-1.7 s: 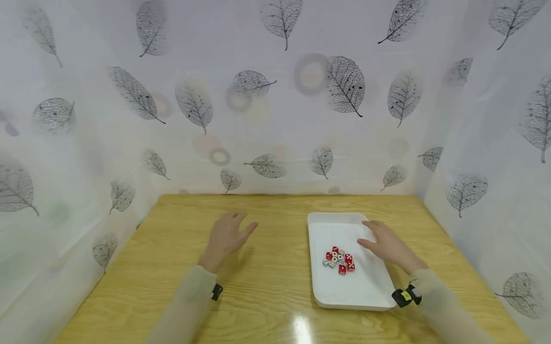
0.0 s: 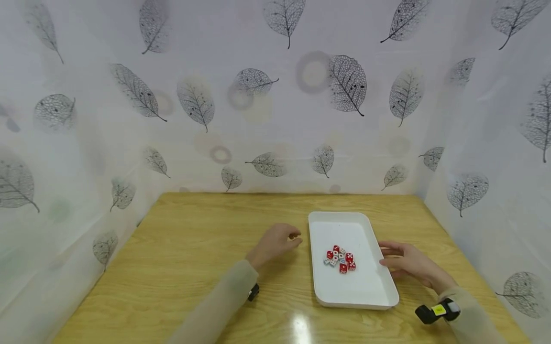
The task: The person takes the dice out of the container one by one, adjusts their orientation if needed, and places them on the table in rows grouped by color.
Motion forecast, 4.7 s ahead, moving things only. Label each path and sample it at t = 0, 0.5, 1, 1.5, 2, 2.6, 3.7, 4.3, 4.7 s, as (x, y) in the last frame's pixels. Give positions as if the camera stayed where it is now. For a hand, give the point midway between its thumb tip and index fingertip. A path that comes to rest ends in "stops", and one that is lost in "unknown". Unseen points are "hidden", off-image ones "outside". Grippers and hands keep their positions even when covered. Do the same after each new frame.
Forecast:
small red die: (330, 254) (330, 254) (330, 254) (330, 255) (329, 252) (328, 240) (294, 225) stops
left hand: (301, 240) (319, 247) (331, 252) (327, 258) (329, 257) (328, 246) (294, 230) stops

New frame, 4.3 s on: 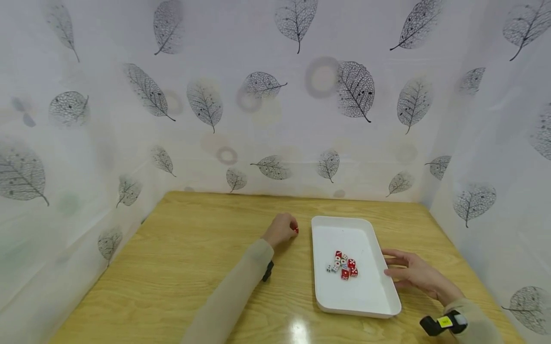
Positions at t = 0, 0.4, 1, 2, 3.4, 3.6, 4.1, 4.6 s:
small red die: (338, 254) (338, 254) (338, 254) (338, 254) (338, 253) (338, 251) (335, 239) (321, 233)
left hand: (296, 233) (296, 232) (292, 235) (329, 236) (338, 258) (338, 256) (337, 245) (324, 238)

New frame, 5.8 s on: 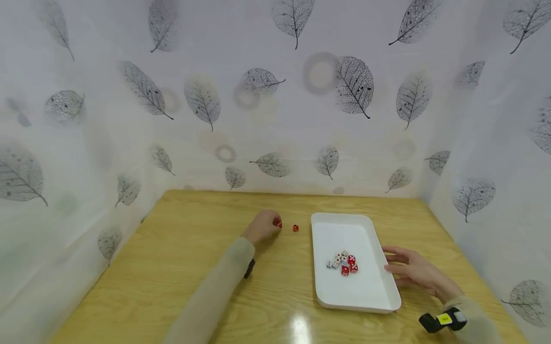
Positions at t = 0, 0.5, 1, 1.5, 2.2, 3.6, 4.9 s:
left hand: (280, 228) (280, 229) (278, 228) (280, 226) (303, 235) (347, 276) (344, 268)

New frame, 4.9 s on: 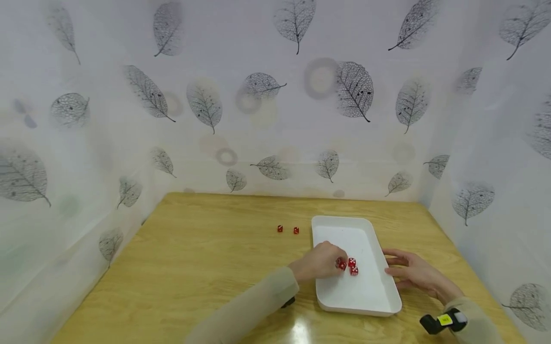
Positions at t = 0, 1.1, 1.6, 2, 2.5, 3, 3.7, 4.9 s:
red die: (342, 265) (316, 246) (296, 238) (279, 232) (264, 229) stops
left hand: (344, 271) (319, 250) (300, 243) (282, 236) (266, 235) (265, 231) (266, 231) (262, 235)

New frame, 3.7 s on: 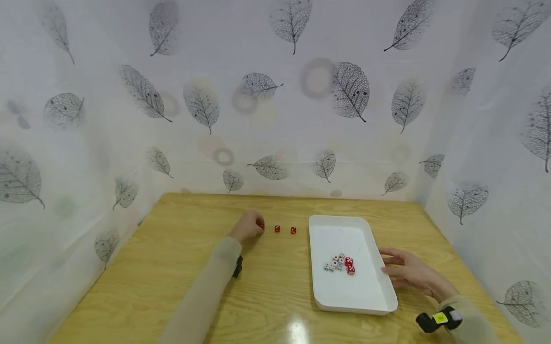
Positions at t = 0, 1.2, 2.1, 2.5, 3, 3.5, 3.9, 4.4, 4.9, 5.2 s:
left hand: (263, 231) (259, 235) (286, 241) (298, 239) (314, 237) (336, 248) (349, 259) (353, 268) (353, 273) (356, 273)

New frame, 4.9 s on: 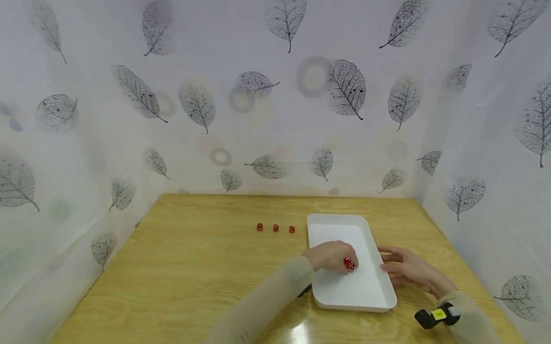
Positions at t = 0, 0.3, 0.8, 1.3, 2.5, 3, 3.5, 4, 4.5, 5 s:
red die: (350, 267) (352, 266) (355, 253) (345, 247) (311, 230) (292, 225) (272, 219) (253, 214) (245, 221) (243, 225)
left hand: (352, 272) (355, 272) (358, 262) (349, 253) (318, 236) (296, 228) (277, 223) (257, 218) (249, 225) (245, 228)

